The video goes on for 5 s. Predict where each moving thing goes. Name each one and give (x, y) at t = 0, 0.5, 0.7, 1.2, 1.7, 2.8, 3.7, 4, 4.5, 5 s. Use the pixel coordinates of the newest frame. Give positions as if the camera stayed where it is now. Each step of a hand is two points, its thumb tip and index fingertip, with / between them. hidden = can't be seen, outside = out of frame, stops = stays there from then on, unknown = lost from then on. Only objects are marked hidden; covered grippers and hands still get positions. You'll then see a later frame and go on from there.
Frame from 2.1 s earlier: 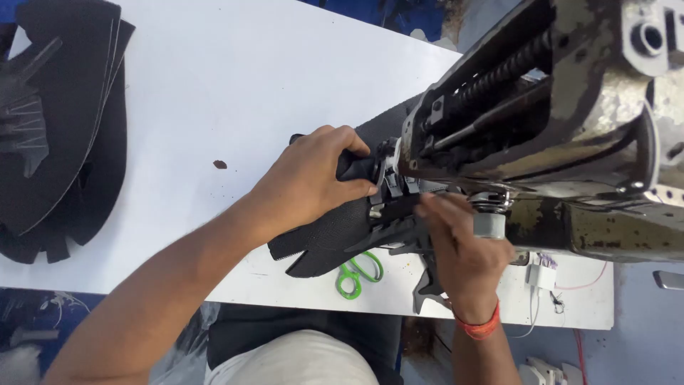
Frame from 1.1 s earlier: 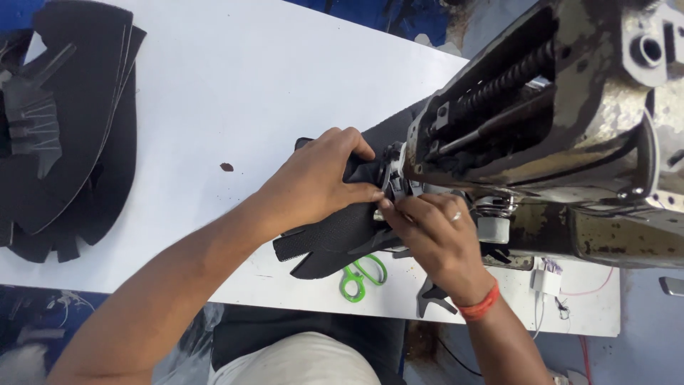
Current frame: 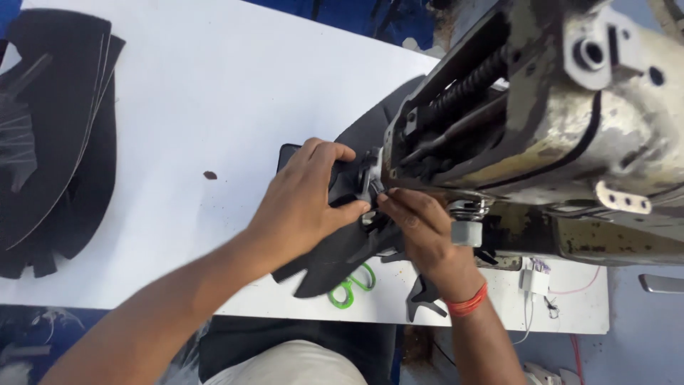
black shoe upper with grey overlays: (347, 219) (340, 209) (341, 210) (339, 202) (341, 170) (342, 165) (322, 183) (313, 186) (351, 161) (363, 170)
left hand: (362, 208)/(345, 157) (360, 208)/(364, 147) (362, 205)/(369, 146) (354, 154)/(354, 152) (340, 193)/(340, 187) (339, 187)/(344, 168) (368, 223)/(370, 222) (368, 223)/(368, 219) (355, 201)/(356, 181) (347, 186)/(309, 112)
right hand: (404, 211)/(381, 198) (401, 219)/(382, 192) (399, 217)/(384, 191) (383, 258)/(366, 262) (413, 228)/(405, 203) (411, 221)/(378, 188) (450, 194)/(465, 170) (447, 195)/(465, 173) (415, 240)/(416, 227) (436, 237)/(441, 211)

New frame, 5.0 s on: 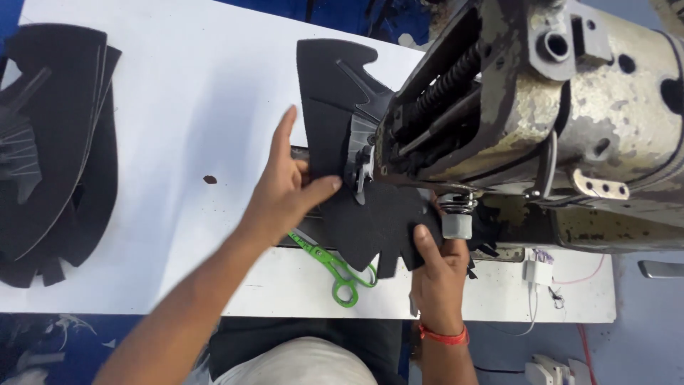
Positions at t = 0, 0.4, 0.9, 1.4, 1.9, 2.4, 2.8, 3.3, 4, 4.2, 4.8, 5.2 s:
black shoe upper with grey overlays: (351, 166) (345, 171) (342, 165) (346, 154) (327, 131) (268, 115) (305, 148) (296, 152) (313, 150) (314, 156) (289, 260) (296, 266)
left hand: (335, 182)/(293, 111) (354, 200)/(354, 153) (350, 200)/(350, 148) (347, 194)/(352, 137) (329, 176)/(336, 117) (318, 176)/(294, 125) (316, 211)/(309, 172) (289, 222)/(294, 215) (310, 131)/(320, 128) (315, 144)/(313, 142) (304, 274)/(288, 279) (294, 267)/(276, 282)
right hand: (426, 228)/(430, 202) (410, 231)/(424, 211) (408, 231)/(409, 234) (400, 232)/(413, 204) (419, 181)/(422, 180) (415, 181)/(416, 163) (354, 283)/(348, 276) (354, 274)/(351, 267) (353, 273)/(350, 266) (355, 270)/(352, 262) (326, 287)/(340, 243) (322, 295)/(342, 236)

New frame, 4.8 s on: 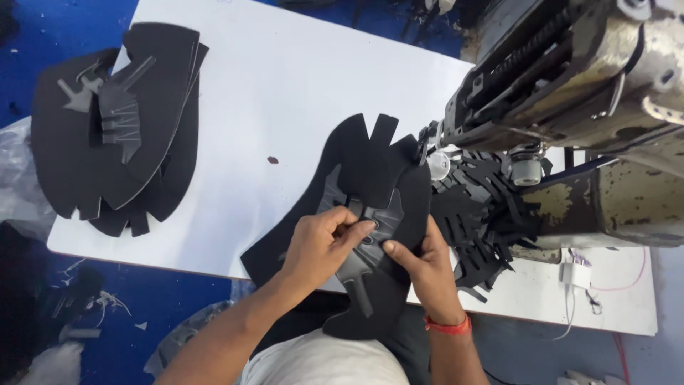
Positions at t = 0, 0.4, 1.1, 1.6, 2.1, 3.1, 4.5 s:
left hand: (372, 226)/(354, 233) (360, 222)/(340, 237) (318, 200)/(291, 210) (319, 198)/(294, 209) (318, 194)/(300, 196) (307, 180)/(291, 202) (308, 171)/(291, 184)
right hand: (386, 245)/(398, 208) (383, 250)/(402, 202) (381, 254)/(405, 206) (378, 257)/(403, 210) (376, 260)/(402, 211) (388, 298)/(387, 283) (387, 315)/(379, 305)

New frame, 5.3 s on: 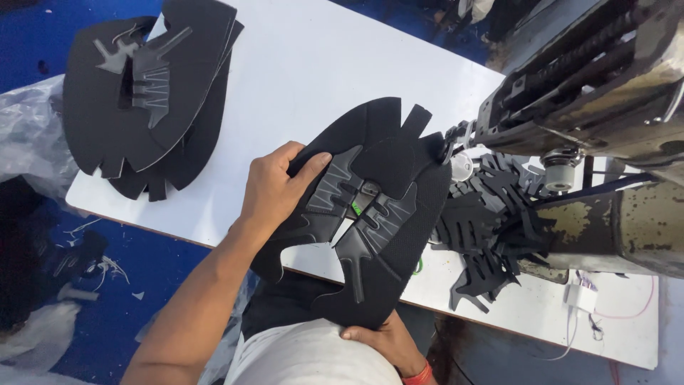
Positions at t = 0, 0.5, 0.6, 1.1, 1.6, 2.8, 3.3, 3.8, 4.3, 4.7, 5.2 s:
black shoe upper with grey overlays: (358, 205) (361, 205) (362, 204) (353, 114) (391, 134) stops
stack of black shoe uppers: (150, 99) (150, 99) (150, 99) (150, 99) (150, 99) (122, 38) (188, 76) (192, 132) (172, 134) stops
grey pronged overlay piece: hidden hidden hidden hidden hidden (537, 261) (523, 259) (471, 257) (388, 281) (384, 273) (374, 269)
green-handled scissors: hidden hidden hidden (384, 245) (384, 245) (384, 245) (384, 245) (384, 245) (384, 245) (384, 245) (399, 250)
left hand: (327, 157)/(305, 175) (328, 157)/(306, 173) (330, 156)/(308, 171) (401, 18)/outside (310, 211)/(307, 205) (128, 105)/(66, 70) (147, 121)/(132, 86) (139, 140)/(92, 116) (383, 276)/(385, 267) (361, 199)/(364, 213) (382, 169)/(392, 181)
right hand: (345, 333)/(347, 304) (342, 330)/(344, 300) (341, 329)/(342, 303) (365, 316)/(366, 298) (450, 240)/(466, 211) (538, 279)/(557, 272) (534, 285)/(560, 269) (476, 282)/(480, 268) (403, 282)/(404, 265) (404, 271)/(398, 263) (387, 266)/(392, 257)

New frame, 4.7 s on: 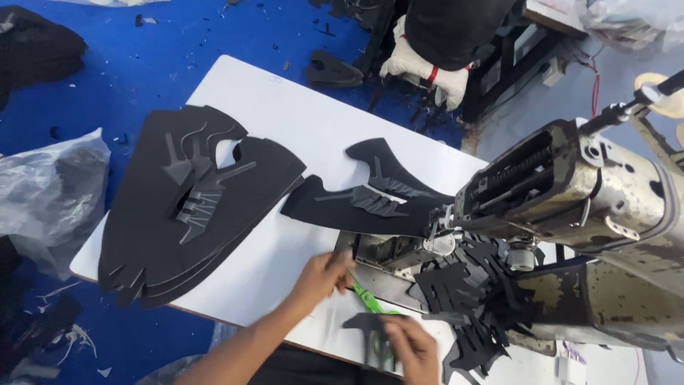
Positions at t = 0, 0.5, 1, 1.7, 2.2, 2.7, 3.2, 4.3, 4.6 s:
stack of black shoe uppers: (192, 203) (192, 203) (192, 203) (175, 208) (175, 182) (177, 185) (186, 181) (204, 185) (204, 185)
black shoe upper with embossed lines: hidden hidden hidden hidden hidden hidden hidden (368, 326) (403, 336)
grey pronged overlay piece: (372, 332) (362, 328) (358, 331) (358, 331) (358, 331) (358, 331) (358, 331) hidden hidden
green-handled scissors: (369, 301) (384, 309) stops
left hand: (349, 260)/(352, 273) (366, 235)/(376, 244) (364, 218)/(363, 253) (213, 254)/(163, 224) (204, 226)/(158, 193) (147, 172)/(97, 181) (158, 166)/(102, 163) (307, 325)/(313, 294) (339, 324)/(337, 314)
right hand: (390, 329)/(384, 321) (374, 324)/(378, 315) (373, 325)/(377, 317) (370, 334)/(372, 325) (371, 324)/(374, 316) (370, 323)/(372, 316) (374, 321)/(380, 314) (422, 362)/(418, 365) (441, 363)/(432, 364)

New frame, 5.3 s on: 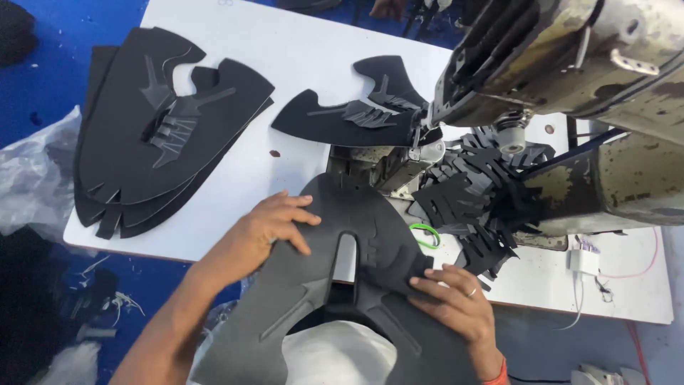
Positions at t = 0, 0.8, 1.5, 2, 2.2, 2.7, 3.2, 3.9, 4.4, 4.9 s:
black shoe upper with embossed lines: (344, 273) (419, 236) (397, 252) (406, 249) (406, 249) (409, 251) (408, 251) (413, 246) (419, 244) (418, 243)
grey pronged overlay piece: (404, 269) (585, 316) (398, 265) (405, 264) (404, 263) (404, 265) (405, 265) (406, 263) (404, 262) (398, 268)
left hand: (279, 237)/(304, 250) (413, 228)/(418, 195) (394, 248)/(384, 250) (391, 247)/(381, 250) (389, 249)/(378, 250) (388, 250)/(374, 254) (390, 249)/(374, 254) (393, 251)/(375, 253) (395, 254)/(378, 253) (408, 253)/(403, 220)
right hand: (425, 311)/(415, 297) (604, 327)/(633, 321) (434, 270)/(438, 246) (457, 253)/(448, 235) (459, 251)/(448, 236) (464, 253)/(450, 239) (465, 254)/(450, 241) (422, 269)/(442, 251) (420, 273)/(419, 259) (421, 274)/(419, 259)

